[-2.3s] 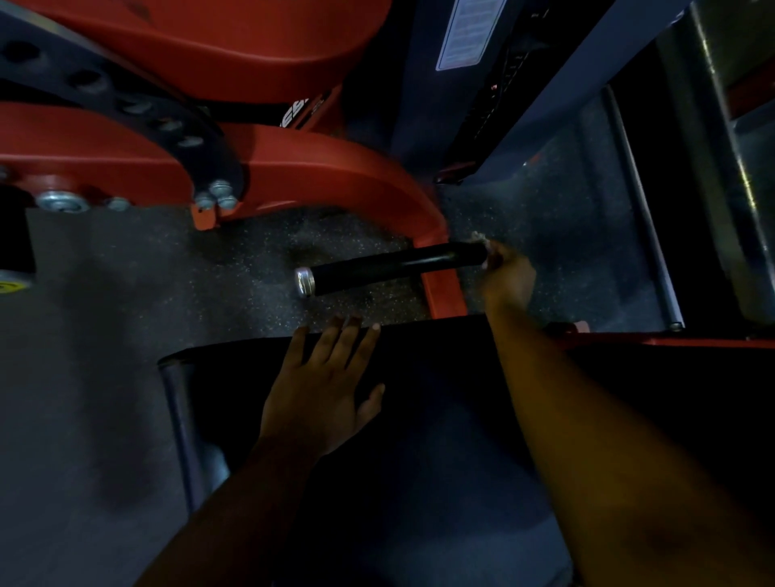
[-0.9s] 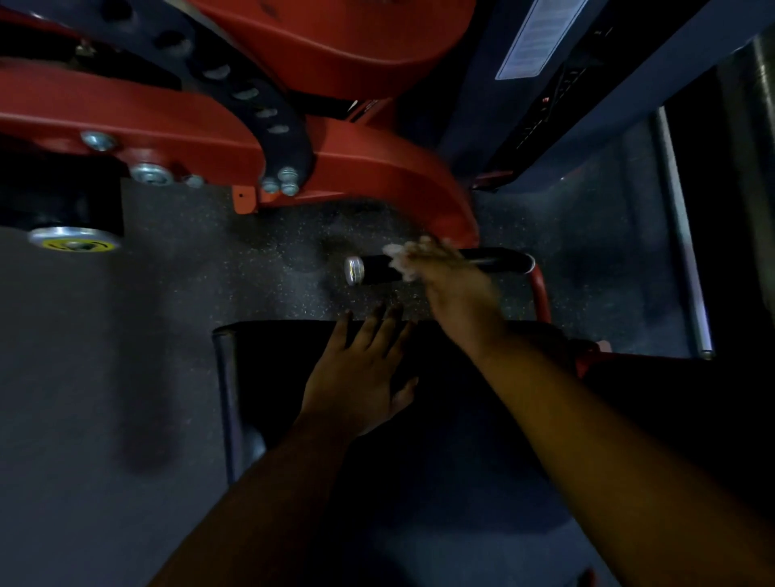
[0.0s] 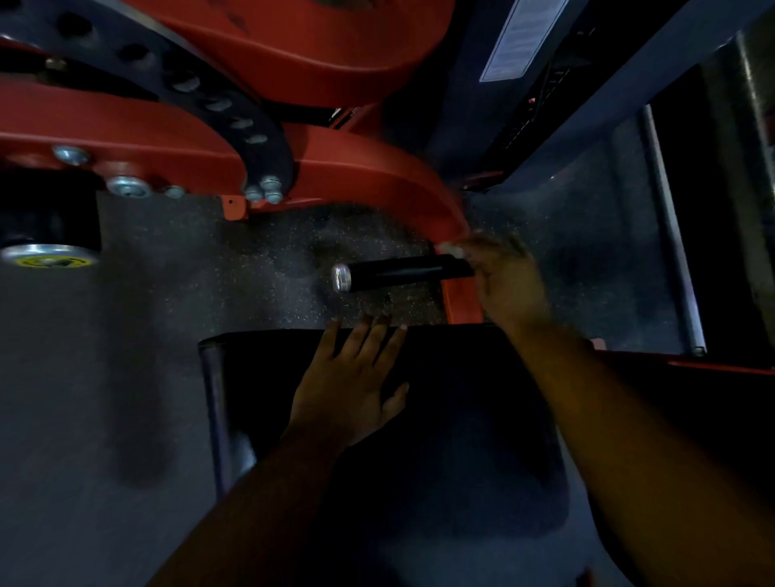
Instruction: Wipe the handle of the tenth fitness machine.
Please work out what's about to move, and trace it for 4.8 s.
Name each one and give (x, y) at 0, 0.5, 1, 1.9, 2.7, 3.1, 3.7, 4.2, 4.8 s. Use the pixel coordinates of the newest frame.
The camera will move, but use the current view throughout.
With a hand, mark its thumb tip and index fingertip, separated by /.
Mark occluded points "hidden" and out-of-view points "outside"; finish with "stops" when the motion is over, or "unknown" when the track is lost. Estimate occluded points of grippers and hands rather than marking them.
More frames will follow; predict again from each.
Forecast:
crumpled white wipe: (452, 249) (467, 247) (520, 255) hidden (496, 254) (510, 248) (514, 250) (508, 252) (455, 250)
right hand: (479, 259)/(446, 243) (480, 253)/(458, 249) (512, 261)/(506, 256) (512, 272)/(492, 278) (486, 276)/(489, 261) (519, 247)/(507, 251) (521, 252)/(506, 252) (518, 257)/(503, 250) (480, 265)/(465, 247)

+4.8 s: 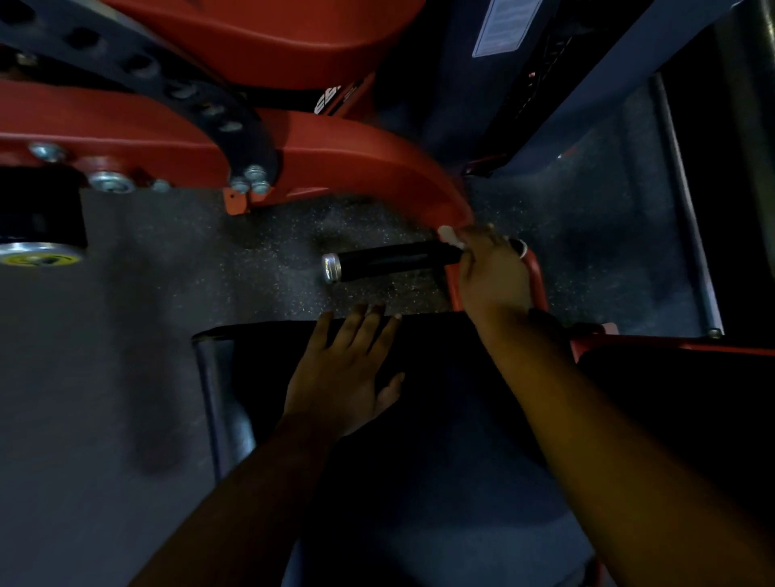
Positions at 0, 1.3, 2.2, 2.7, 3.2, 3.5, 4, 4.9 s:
crumpled white wipe: (449, 236) (474, 231) (337, 272) (498, 257) (435, 271) (413, 289) (502, 237) outside
left hand: (399, 373)/(388, 316) (397, 374)/(386, 316) (398, 373)/(386, 322) (398, 373)/(387, 314) (395, 375)/(384, 322) (395, 375)/(383, 323) (399, 373)/(388, 315) outside
right hand: (475, 250)/(460, 232) (493, 254)/(483, 223) (381, 278)/(333, 259) (486, 263)/(478, 258) (424, 275)/(421, 261) (414, 294)/(410, 287) (505, 254)/(499, 236) outside

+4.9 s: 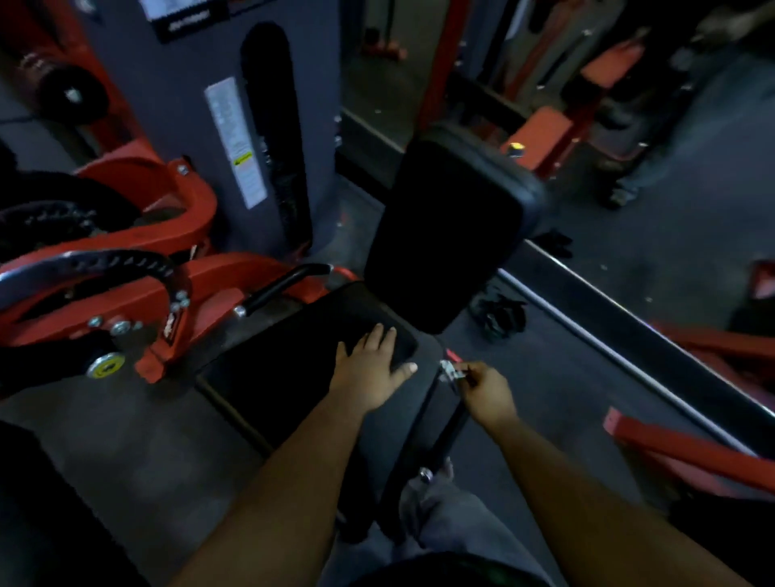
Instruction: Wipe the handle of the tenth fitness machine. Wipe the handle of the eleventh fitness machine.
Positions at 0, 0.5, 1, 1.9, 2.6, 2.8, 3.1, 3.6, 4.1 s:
crumpled white wipe: (452, 372) (679, 514) outside outside outside outside outside outside outside
left hand: (414, 361)/(392, 325) (638, 505)/(617, 436) outside outside outside outside unknown
right hand: (458, 378)/(450, 374) (693, 532)/(681, 520) outside outside outside outside outside outside outside

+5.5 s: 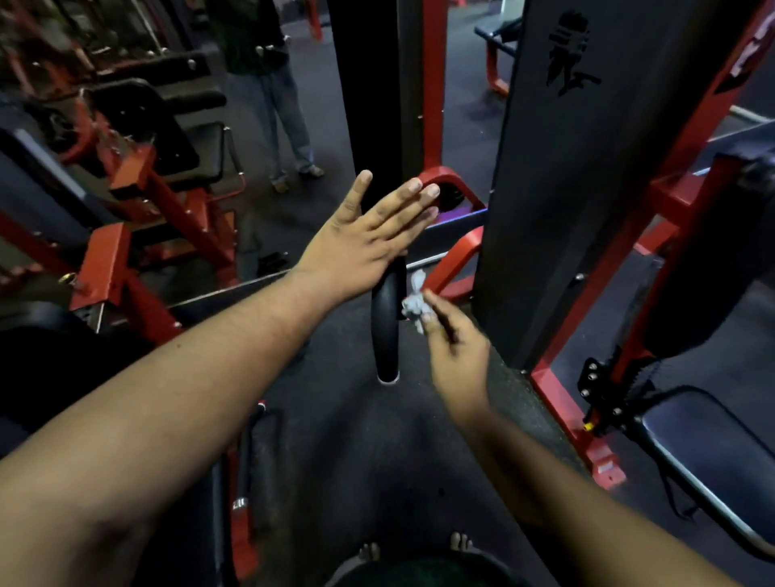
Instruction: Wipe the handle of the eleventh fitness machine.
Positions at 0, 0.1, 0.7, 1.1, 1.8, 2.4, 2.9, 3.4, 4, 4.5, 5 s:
crumpled white wipe: (417, 303) (403, 294) (375, 301) (400, 357) (389, 297) (382, 257) (398, 255) (402, 267) (412, 254) (392, 217) (415, 224)
left hand: (402, 237)/(431, 201) (391, 236)/(428, 199) (373, 275)/(376, 221) (387, 291)/(369, 239) (402, 254)/(371, 282) (412, 247)/(390, 282) (414, 251)/(385, 281) (413, 249)/(386, 280) (416, 248)/(392, 282) (413, 247)/(389, 281) (414, 253)/(385, 281)
right hand: (427, 320)/(427, 296) (408, 309)/(406, 285) (403, 321)/(386, 299) (420, 376)/(403, 361) (412, 275)/(384, 270) (414, 252)/(386, 253) (417, 270)/(399, 257) (417, 288)/(399, 278) (408, 266)/(407, 252) (404, 228)/(394, 223) (409, 271)/(406, 277)

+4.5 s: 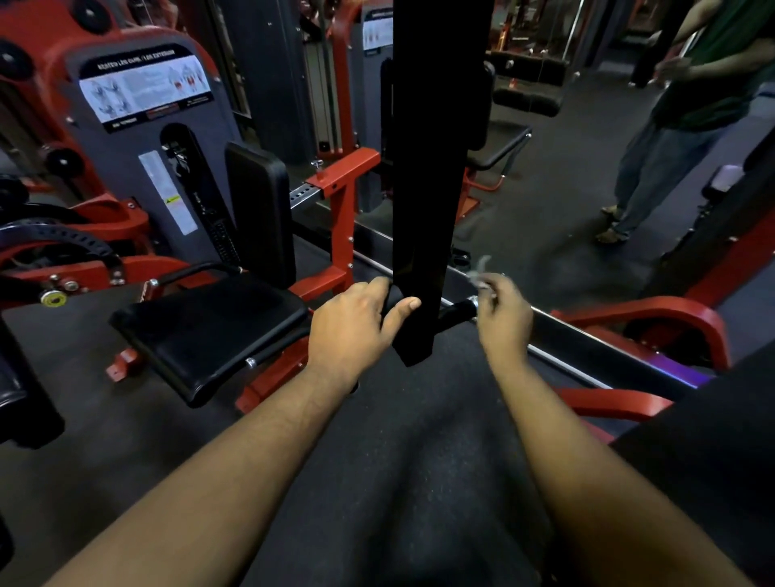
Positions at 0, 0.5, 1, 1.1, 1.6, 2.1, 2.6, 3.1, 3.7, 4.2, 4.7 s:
crumpled white wipe: (481, 275) (470, 291) (455, 314) (414, 298) (391, 299) (382, 337) (367, 371) (377, 351) (334, 365) (368, 468) outside
left hand: (413, 296)/(379, 304) (409, 301)/(382, 303) (358, 334)/(373, 318) (346, 346)/(367, 333) (343, 354)/(370, 333) (341, 360)/(365, 340) (341, 356)/(364, 336) (337, 353)/(361, 331) (319, 359)/(349, 350) (325, 442)/(340, 418) outside
right hand: (483, 293)/(478, 280) (453, 331)/(445, 333) (469, 350)/(471, 322) (420, 338)/(408, 303) (407, 346)/(404, 304) (387, 354)/(403, 328) (366, 388)/(371, 368) (384, 373)/(385, 356) (330, 402)/(332, 369) (368, 495)/(367, 476) outside

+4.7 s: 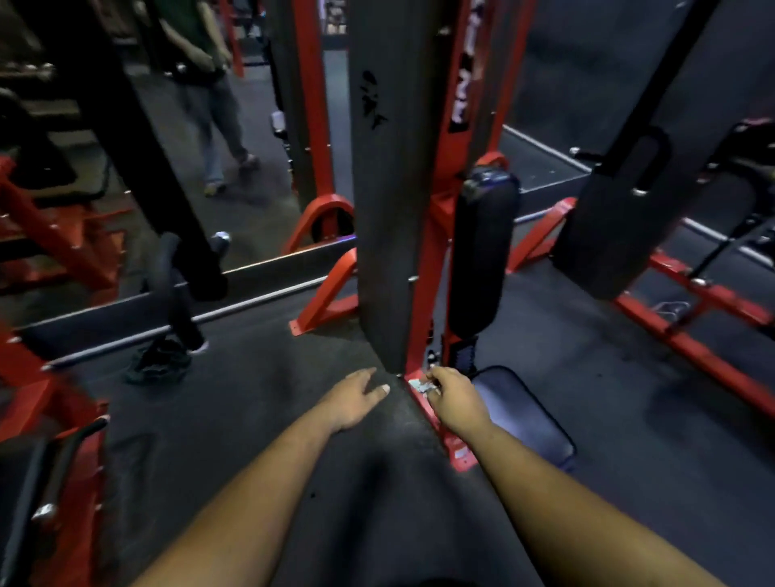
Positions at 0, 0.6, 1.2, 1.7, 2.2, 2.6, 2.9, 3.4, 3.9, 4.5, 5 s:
crumpled white wipe: (421, 386) (697, 426) (771, 342) (755, 270) (713, 179) (682, 116) (671, 134) (659, 127) (661, 127) (673, 126) (671, 126)
left hand: (387, 386)/(372, 368) (688, 424)/(631, 394) (734, 335)/(694, 320) (758, 263)/(694, 260) (677, 195)/(650, 180) (646, 154)/(625, 135) (640, 156)/(616, 151) (637, 161)/(616, 163) (629, 164)/(613, 162) stops
right hand: (433, 393)/(423, 383) (710, 437)/(696, 425) outside/(769, 338) (767, 276)/(757, 268) (720, 186)/(715, 178) (685, 124)/(680, 114) (680, 149)/(679, 130) (659, 139)/(664, 126) (665, 131)/(665, 126) (656, 143)/(664, 128) (652, 143)/(663, 127)

